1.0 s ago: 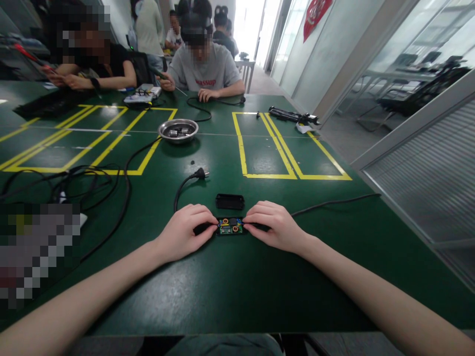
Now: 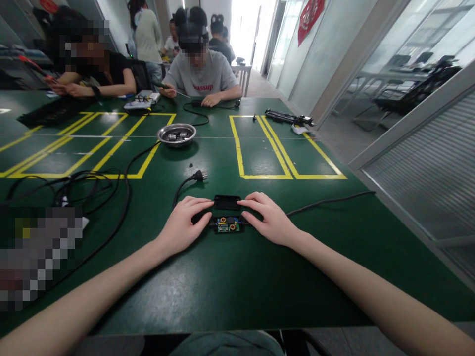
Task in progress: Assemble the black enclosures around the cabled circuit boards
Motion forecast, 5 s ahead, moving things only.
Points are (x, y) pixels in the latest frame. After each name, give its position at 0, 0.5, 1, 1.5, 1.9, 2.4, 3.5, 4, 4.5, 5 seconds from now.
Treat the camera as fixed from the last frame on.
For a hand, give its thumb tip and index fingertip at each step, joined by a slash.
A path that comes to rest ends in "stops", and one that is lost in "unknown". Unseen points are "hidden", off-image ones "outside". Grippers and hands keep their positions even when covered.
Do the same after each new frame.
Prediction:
black enclosure top shell: (226, 203) (228, 205) (229, 208) (227, 209) (220, 200) (225, 204) (225, 210) (228, 208) (228, 212) (231, 224)
left hand: (210, 214)/(216, 206) (211, 215)/(217, 200) (211, 215)/(216, 213) (214, 217)/(212, 212) (213, 213)/(215, 210) (206, 210)/(215, 210) (215, 216)/(220, 213) (214, 216)/(219, 192) (215, 218)/(221, 210) (219, 237)/(224, 222)
right hand: (243, 213)/(234, 205) (243, 214)/(236, 215) (243, 211)/(242, 214) (240, 217)/(240, 198) (239, 213)/(230, 207) (236, 219)/(230, 215) (239, 222)/(233, 220) (242, 213)/(233, 198) (242, 216)/(236, 212) (243, 235)/(238, 223)

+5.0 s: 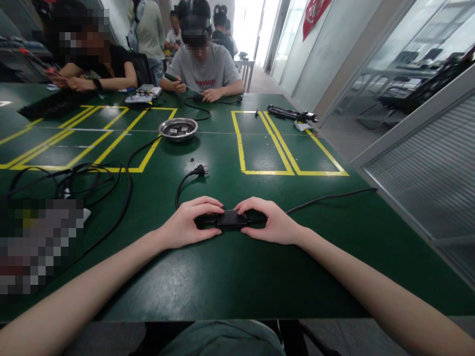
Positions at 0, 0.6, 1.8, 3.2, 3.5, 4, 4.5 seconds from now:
black enclosure bottom shell: (232, 228) (230, 229) (231, 228) (231, 228) (232, 229) (233, 231) (236, 219)
left hand: (220, 231)/(225, 216) (220, 233)/(226, 217) (218, 225)/(222, 215) (229, 229)/(232, 214) (227, 228)/(227, 216) (218, 224)/(227, 213) (220, 223)/(229, 206)
right hand: (244, 230)/(239, 218) (242, 231)/(236, 221) (241, 225)/(229, 214) (232, 232)/(229, 218) (232, 232)/(229, 218) (233, 246)/(223, 219) (239, 223)/(231, 211)

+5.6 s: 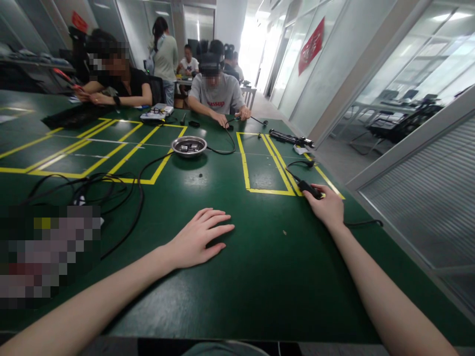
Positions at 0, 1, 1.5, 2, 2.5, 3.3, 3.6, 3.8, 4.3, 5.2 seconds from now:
circuit board with power cable: (317, 194) (311, 191) (311, 191) (283, 217) (246, 252) (242, 243) (240, 243) (240, 239) (241, 237) (239, 233)
black enclosure top shell: (310, 188) (319, 190) (323, 192) hidden hidden (237, 215) stops
black enclosure bottom shell: (307, 192) (309, 196) (309, 196) (284, 223) (243, 267) (252, 261) stops
left hand: (223, 243)/(235, 229) (222, 242)/(234, 232) (222, 242)/(234, 235) (222, 242)/(232, 237) (230, 262)/(235, 235) (230, 272)/(231, 226) (227, 264)/(231, 220) (222, 241)/(227, 224) (227, 238)/(231, 233) (225, 239)/(226, 228)

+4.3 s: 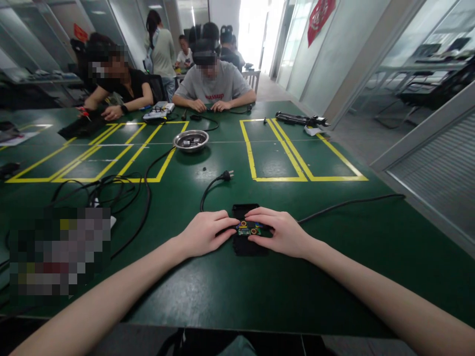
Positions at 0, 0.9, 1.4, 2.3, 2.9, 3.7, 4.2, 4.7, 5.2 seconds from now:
circuit board with power cable: (249, 229) (246, 226) (245, 225) (245, 225) (243, 225) (244, 245) (244, 238) (245, 238) (246, 229)
left hand: (235, 231)/(239, 226) (233, 232)/(235, 221) (233, 233)/(235, 220) (231, 231)/(233, 220) (230, 228)/(232, 219) (221, 242)/(213, 247) (224, 238)/(213, 245) (225, 236)/(225, 241) (227, 228)/(227, 233)
right hand: (250, 237)/(242, 225) (255, 232)/(249, 221) (257, 230)/(249, 223) (260, 243)/(253, 221) (249, 241)/(252, 221) (264, 233)/(270, 243) (262, 231)/(269, 240) (258, 227)/(261, 235) (260, 213)/(254, 213)

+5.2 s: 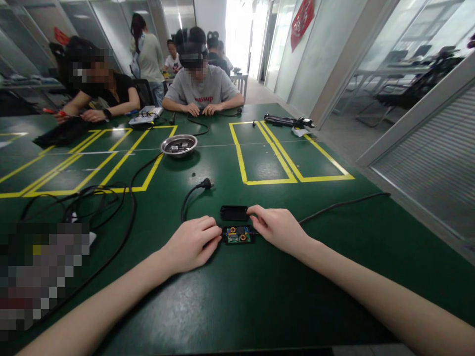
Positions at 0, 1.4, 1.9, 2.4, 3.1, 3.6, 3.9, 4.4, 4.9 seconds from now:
black enclosure top shell: (235, 213) (240, 223) (241, 232) (240, 238) (241, 236) (239, 241) (239, 244) (238, 246) (234, 246)
black enclosure bottom shell: (238, 242) (238, 242) (238, 242) (241, 246) (241, 243) (238, 248) (238, 251) (238, 253) (233, 254)
left hand: (219, 236)/(219, 241) (225, 243)/(226, 206) (225, 247)/(233, 227) (226, 249)/(234, 235) (231, 245)/(232, 233) (232, 247)/(231, 237) (235, 252)/(231, 239) (237, 257)/(233, 239) (239, 257)/(235, 235)
right hand: (252, 218)/(247, 217) (251, 222)/(244, 215) (251, 238)/(245, 228) (254, 249)/(246, 234) (248, 242)/(239, 232) (241, 249)/(235, 238) (237, 255)/(235, 237) stops

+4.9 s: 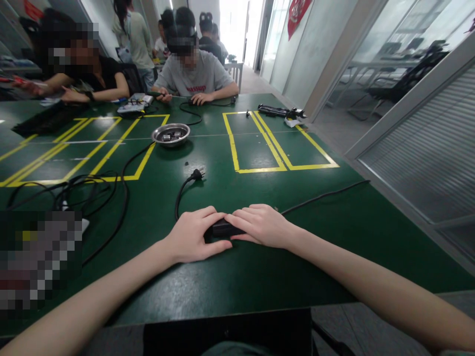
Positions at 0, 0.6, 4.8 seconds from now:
black enclosure top shell: (225, 228) (223, 223) (323, 160)
black enclosure bottom shell: (225, 236) (224, 231) (314, 171)
left hand: (230, 239)/(227, 220) (227, 235)/(225, 226) (212, 222)/(220, 210)
right hand: (228, 238)/(226, 220) (235, 229)/(223, 221) (330, 164)/(334, 159)

